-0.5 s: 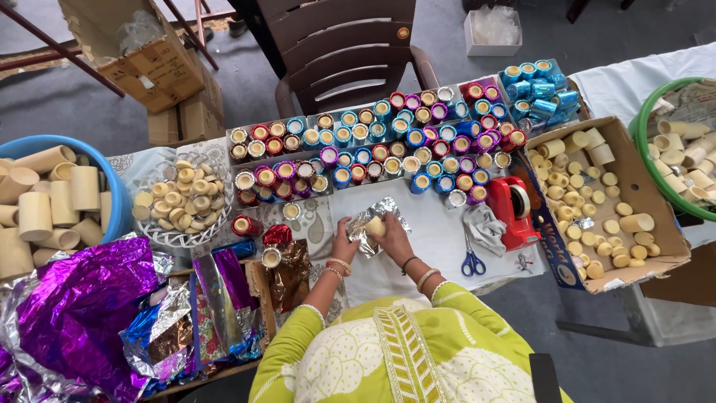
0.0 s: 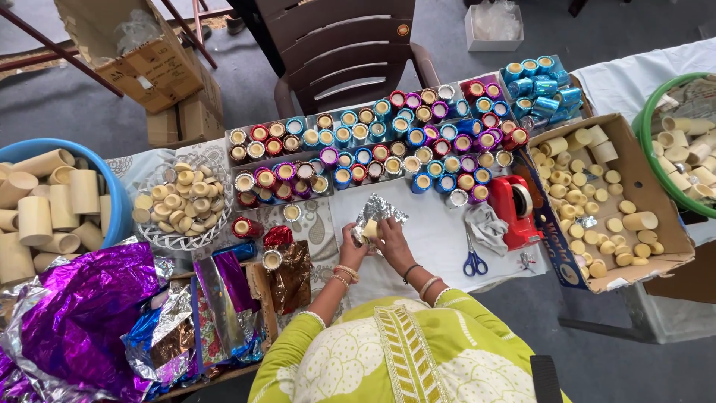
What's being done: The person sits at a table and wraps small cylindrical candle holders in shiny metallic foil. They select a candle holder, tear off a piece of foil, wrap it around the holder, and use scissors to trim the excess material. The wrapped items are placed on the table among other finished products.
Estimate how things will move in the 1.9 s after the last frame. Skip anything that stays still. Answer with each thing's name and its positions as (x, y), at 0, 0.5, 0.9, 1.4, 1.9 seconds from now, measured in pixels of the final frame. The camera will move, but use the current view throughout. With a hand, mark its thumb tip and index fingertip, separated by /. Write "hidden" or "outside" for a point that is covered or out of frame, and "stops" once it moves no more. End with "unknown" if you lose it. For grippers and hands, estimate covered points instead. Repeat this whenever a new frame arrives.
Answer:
left hand: (368, 245)/(356, 222) (369, 236)/(357, 219) (358, 231)/(356, 218) (362, 229)/(356, 229) (366, 246)/(373, 233)

